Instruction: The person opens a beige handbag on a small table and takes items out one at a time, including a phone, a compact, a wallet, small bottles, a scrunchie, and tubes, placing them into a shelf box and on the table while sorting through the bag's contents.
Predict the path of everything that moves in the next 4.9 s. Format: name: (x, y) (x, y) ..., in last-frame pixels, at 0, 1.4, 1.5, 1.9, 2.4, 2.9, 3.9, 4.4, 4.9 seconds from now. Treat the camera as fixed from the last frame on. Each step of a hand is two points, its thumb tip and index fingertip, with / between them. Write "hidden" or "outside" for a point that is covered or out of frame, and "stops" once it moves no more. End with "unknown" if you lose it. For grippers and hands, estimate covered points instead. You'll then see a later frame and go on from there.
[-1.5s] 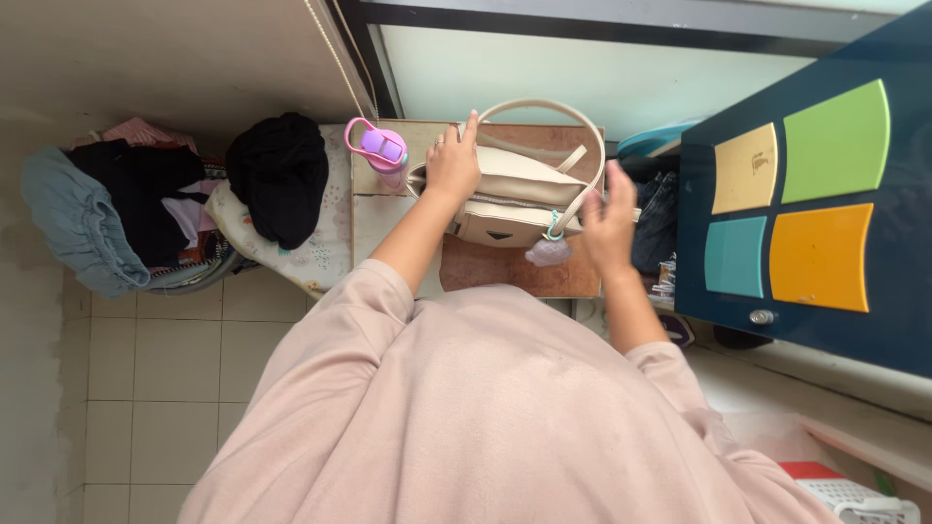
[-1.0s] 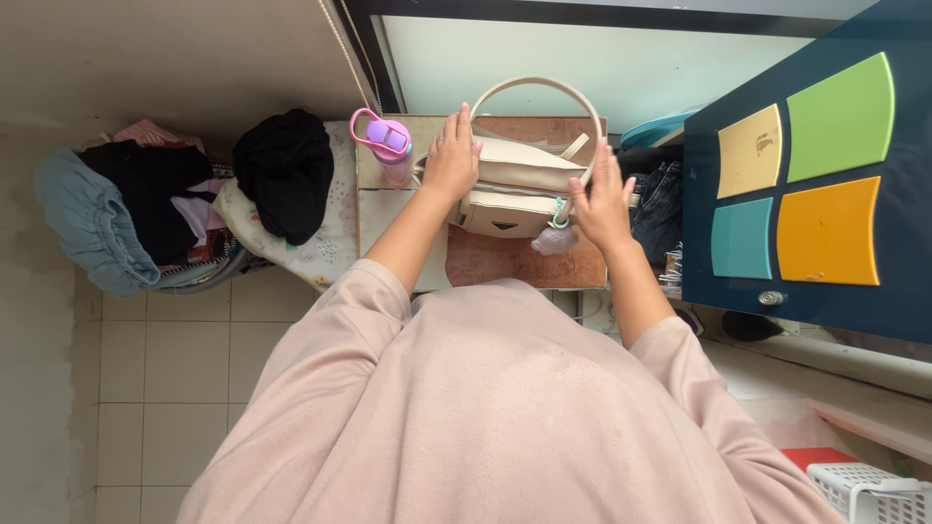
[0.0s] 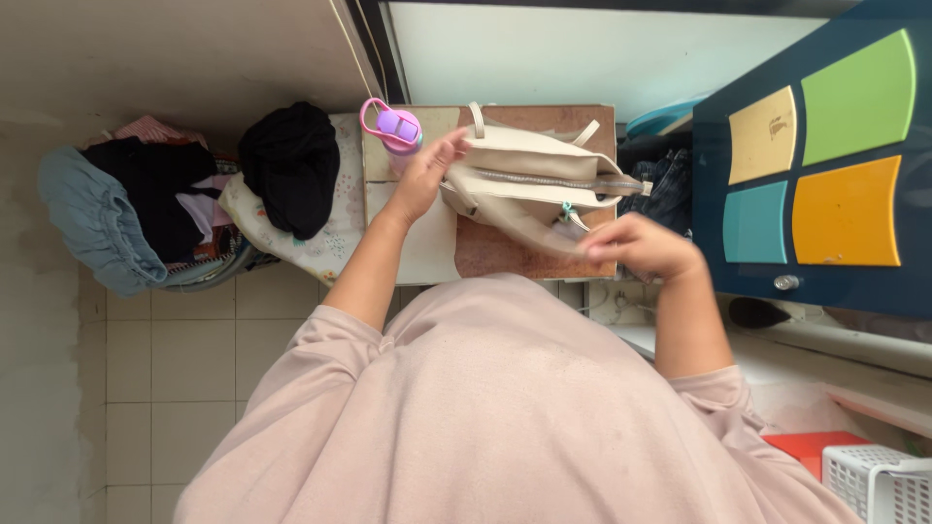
beige handbag: (527, 175) (521, 177) (523, 177) (520, 180) (516, 181) (506, 177) (512, 168) (506, 174) (507, 181)
left hand: (447, 145)/(465, 133) (473, 202)/(473, 194) (473, 202)/(474, 194) (468, 199)/(472, 195) (468, 201)/(470, 196) (410, 196)/(407, 180) (414, 152)/(411, 161) (419, 155)/(412, 168) (419, 162)/(407, 170)
right hand: (586, 255)/(578, 255) (565, 226)/(575, 221) (556, 223)/(570, 220) (562, 239)/(576, 241) (559, 248)/(573, 246) (493, 170)/(485, 160) (458, 171)/(455, 163) (595, 191)/(589, 189) (596, 197)/(599, 190)

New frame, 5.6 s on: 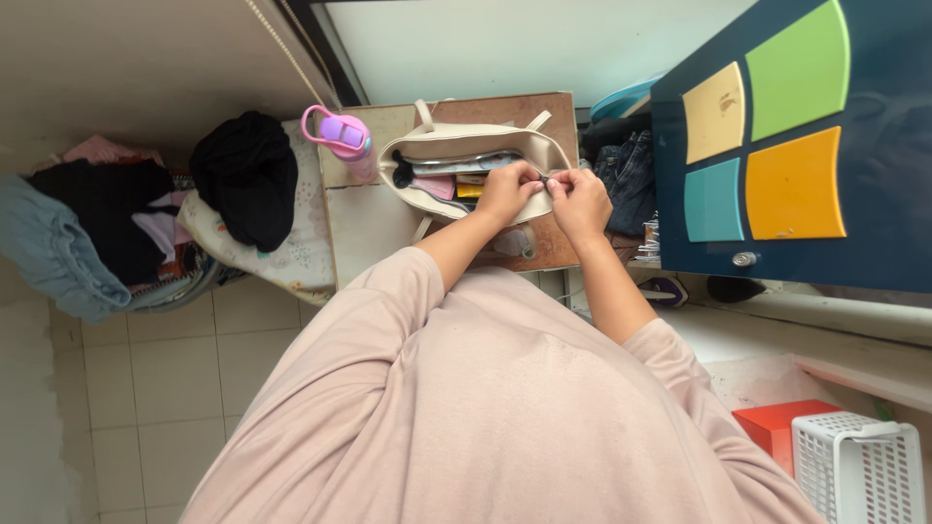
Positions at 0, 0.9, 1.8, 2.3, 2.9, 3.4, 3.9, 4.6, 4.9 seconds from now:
beige handbag: (469, 172) (467, 164) (446, 183) (458, 188) (578, 181) stops
phone in cartoon case: (463, 164) (463, 164) (412, 174) (435, 170) (865, 235) outside outside outside outside
left hand: (542, 185)/(536, 172) (490, 194)/(485, 177) (407, 201)/(404, 186) (410, 172)/(407, 163) (670, 171)/(675, 173) outside outside outside (691, 142)/(704, 131)
right hand: (552, 182)/(556, 183) (608, 176)/(619, 162) (474, 185)/(477, 160) (506, 162)/(496, 155) (776, 226)/(799, 195) outside outside outside (823, 228)/(850, 212)

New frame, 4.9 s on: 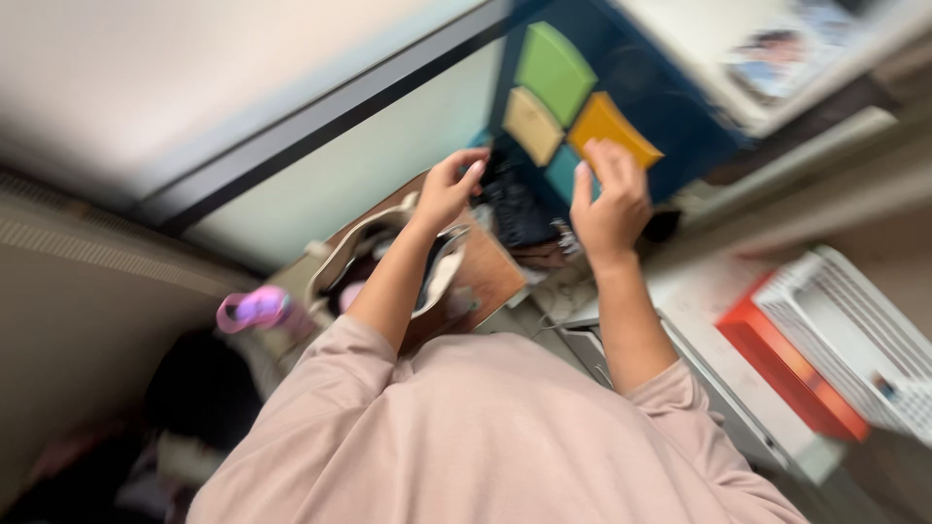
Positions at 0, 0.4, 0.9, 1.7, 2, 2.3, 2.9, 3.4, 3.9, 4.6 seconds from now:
beige handbag: (376, 268) (368, 284) (378, 283) (395, 260) stops
round black compact: hidden (406, 265) (412, 278) (378, 294) (309, 321) (299, 345) (284, 365) (313, 319) (464, 261) (898, 285)
small pink case: (351, 297) (351, 297) (351, 297) (351, 297) (351, 297) (354, 317) (368, 311) (378, 300) (379, 280) (379, 280)
left hand: (481, 166)/(487, 153) (357, 306)/(356, 298) (350, 334)/(345, 322) (370, 295)/(364, 288) (300, 325)/(298, 321) (289, 351)/(290, 347) (273, 370)/(278, 365) (295, 330)/(317, 319) (443, 245)/(458, 246) (850, 263)/(850, 248)
right hand: (583, 171)/(588, 151) (411, 291)/(400, 281) (426, 284)/(407, 263) (384, 283)/(385, 273) (387, 295)/(381, 281) (367, 335)/(329, 316) (376, 334)/(332, 314) (383, 311)/(343, 304) (456, 285)/(458, 240) (850, 300)/outside

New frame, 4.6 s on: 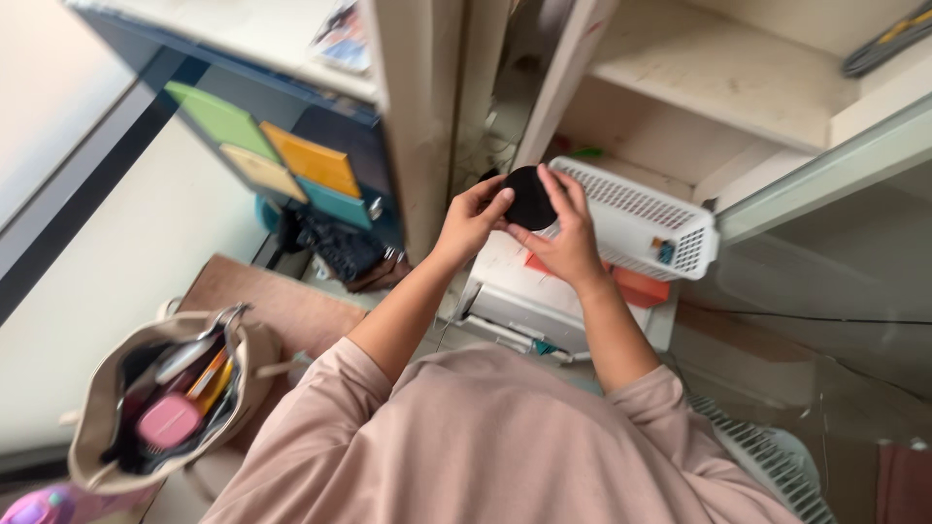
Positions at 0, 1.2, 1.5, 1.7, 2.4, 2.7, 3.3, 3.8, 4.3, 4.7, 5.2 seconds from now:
beige handbag: (167, 396) (167, 396) (167, 396) (167, 396) (167, 396) (167, 396) (179, 405) (167, 408) (150, 409) stops
round black compact: (530, 198) outside outside outside stops
small pink case: (169, 421) (169, 421) (169, 421) (169, 421) (169, 421) (169, 421) (178, 442) (175, 448) (185, 402) (249, 345) (459, 230)
left hand: (508, 193)/(511, 178) (560, 107)/(564, 99) (559, 112)/(562, 103) (544, 130)/(545, 114) (349, 301)/(339, 283) (192, 422)/(176, 410) (123, 513)/(90, 499) (124, 506)/(87, 489) (127, 437)/(134, 410) (224, 354)/(228, 333) (409, 237)/(419, 223)
right hand: (509, 227)/(540, 163) (635, 20)/outside (646, 21)/outside (635, 66)/(658, 21) (388, 306)/(368, 276) (263, 387)/(239, 374) (160, 456)/(127, 441) (165, 469)/(138, 453) (159, 397)/(160, 389) (237, 384)/(228, 335) (457, 257)/(463, 213)

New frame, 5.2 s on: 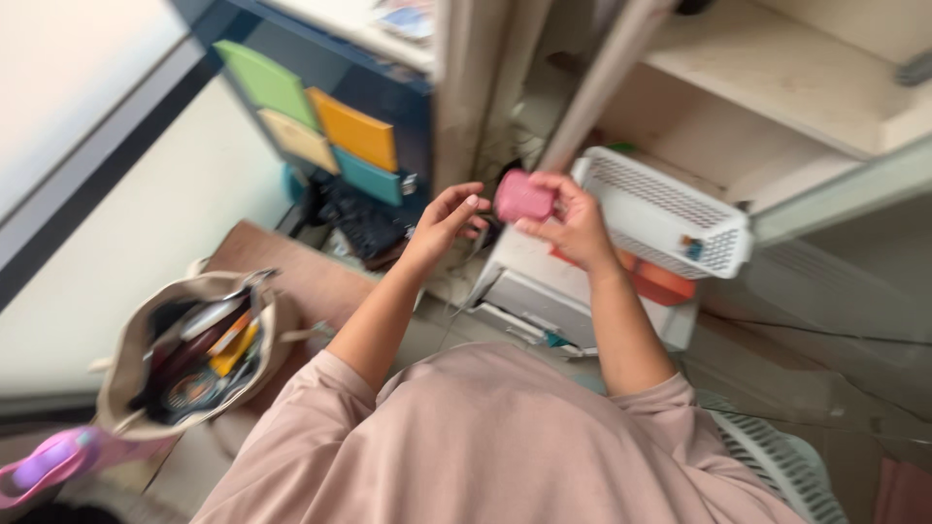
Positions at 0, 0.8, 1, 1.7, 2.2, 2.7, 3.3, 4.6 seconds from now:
small pink case: (524, 198) outside outside outside stops
white lotion bottle with pink cap: (208, 316) (208, 316) (208, 316) (208, 316) (208, 316) (208, 316) (208, 316) (183, 373)
left hand: (472, 201)/(480, 189) (566, 61)/(568, 50) (567, 63)/(569, 52) (565, 109)/(568, 103) (511, 202)/(509, 189) (343, 289)/(336, 274) (137, 437)/(125, 421) (159, 412)/(147, 398)
right hand: (521, 224)/(532, 180) outside outside (665, 34)/outside (544, 225)/(535, 202) (384, 287)/(368, 275) (230, 373)/(215, 366) (140, 362)/(132, 358)

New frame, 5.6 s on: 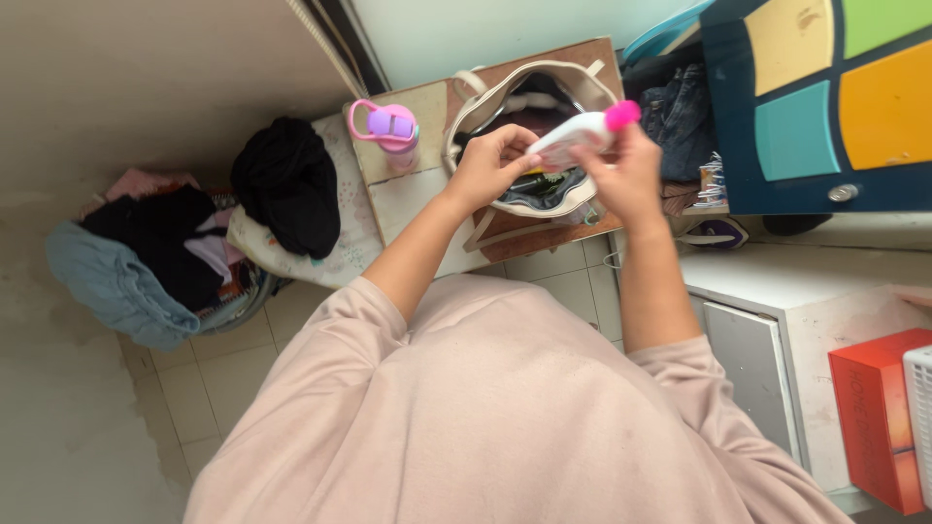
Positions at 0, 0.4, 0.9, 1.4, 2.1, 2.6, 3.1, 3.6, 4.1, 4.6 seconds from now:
white lotion bottle with pink cap: (580, 137) (802, 212) outside outside outside outside stops
white plastic basket: (920, 415) (920, 415) (920, 415) (920, 415) (920, 415) (920, 415) (920, 415) outside (896, 398) outside
red-orange box: (877, 415) (877, 415) (877, 415) (877, 415) (877, 415) (877, 415) (909, 456) (871, 416) (828, 399) outside
left hand: (536, 161)/(535, 146) (704, 211)/(710, 199) outside outside outside outside outside outside (904, 371)/(903, 340) outside
right hand: (576, 145)/(590, 123) (818, 219)/(833, 214) outside outside outside outside outside (915, 498)/outside (889, 488)/(897, 487) outside

